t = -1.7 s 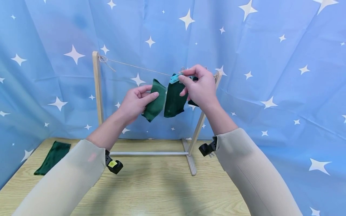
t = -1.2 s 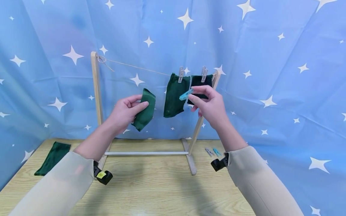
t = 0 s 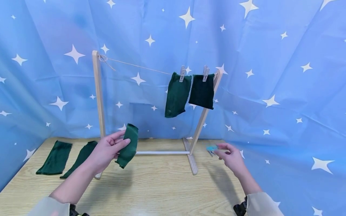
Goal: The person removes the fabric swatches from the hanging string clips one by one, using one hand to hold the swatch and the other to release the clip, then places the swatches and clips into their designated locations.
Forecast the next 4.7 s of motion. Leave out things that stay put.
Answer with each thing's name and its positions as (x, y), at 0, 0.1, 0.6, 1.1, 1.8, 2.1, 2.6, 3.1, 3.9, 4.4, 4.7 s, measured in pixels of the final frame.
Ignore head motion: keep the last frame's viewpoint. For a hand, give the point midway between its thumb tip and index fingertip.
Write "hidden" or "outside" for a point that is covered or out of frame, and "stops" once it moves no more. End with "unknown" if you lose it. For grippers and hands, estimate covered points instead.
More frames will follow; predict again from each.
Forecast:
narrow green fabric swatch: (128, 146) (126, 149) (121, 161) (115, 167) (116, 171) (117, 174) (117, 174) (118, 175) (115, 175) stops
turquoise clothespin: (212, 148) (214, 152) (211, 161) (206, 157) stops
left hand: (133, 135) (131, 138) (126, 149) (121, 156) (121, 162) (121, 163) (124, 168) (124, 175) (120, 180) (119, 177) (118, 177)
right hand: (219, 148) (221, 151) (218, 161) (214, 159) stops

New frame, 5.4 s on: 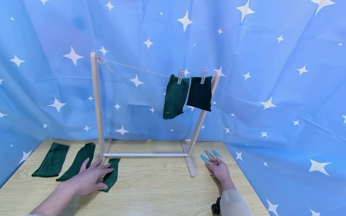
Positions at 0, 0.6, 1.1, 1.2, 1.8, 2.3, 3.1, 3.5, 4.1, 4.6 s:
large green fabric swatch: (176, 97) (176, 97) (176, 97) (176, 97) (176, 97) (176, 97) (175, 98) (173, 98) (176, 100) (166, 112)
translucent gray clothespin: (180, 76) (180, 76) (180, 76) (180, 76) (180, 76) (180, 76) (180, 76) (180, 78) (185, 77) (198, 85)
left hand: (115, 179) (116, 175) (128, 165) (130, 164) (150, 134) (167, 99) (180, 89) (177, 88) (179, 88) (171, 96)
right hand: (212, 162) (213, 162) (217, 156) (217, 154) (212, 121) (200, 86) (184, 68) (184, 71) (192, 72) (208, 82)

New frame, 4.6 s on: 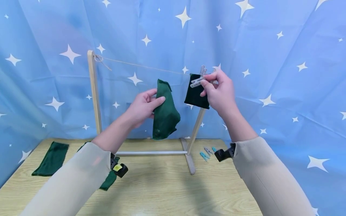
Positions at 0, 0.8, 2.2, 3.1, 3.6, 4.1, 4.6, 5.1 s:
large green fabric swatch: (165, 110) (142, 146) (138, 169) (134, 182) (132, 183) (131, 183) stops
translucent gray clothespin: (197, 82) (214, 141) (202, 164) stops
left hand: (170, 94) (143, 129) (144, 153) (138, 165) (135, 167) (146, 182) (144, 181) (139, 184)
right hand: (207, 80) (221, 139) (209, 166) stops

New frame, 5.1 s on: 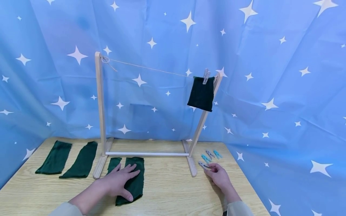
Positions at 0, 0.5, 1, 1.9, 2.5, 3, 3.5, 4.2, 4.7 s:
left hand: (141, 185) (142, 185) (141, 184) (151, 169) (162, 153) (176, 127) (192, 96) (201, 83) (203, 84)
right hand: (211, 169) (211, 169) (211, 169) (217, 159) (220, 138) (226, 107) (225, 76) (210, 69) (210, 71)

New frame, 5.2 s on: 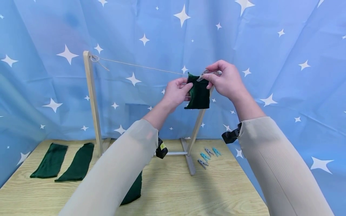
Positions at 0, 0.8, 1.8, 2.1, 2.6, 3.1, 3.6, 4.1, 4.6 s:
short dark green fabric swatch: hidden (194, 99) (178, 132) (172, 143) (166, 157) (162, 165) (162, 171) (167, 178) (160, 179)
translucent gray clothespin: hidden (211, 75) (225, 125) (224, 146) (220, 165) stops

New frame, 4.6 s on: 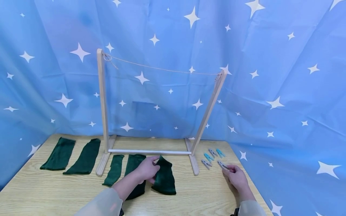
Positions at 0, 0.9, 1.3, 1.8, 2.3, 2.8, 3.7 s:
left hand: (164, 162) (171, 179) (168, 189) (168, 189) (173, 180) (175, 175) (175, 176)

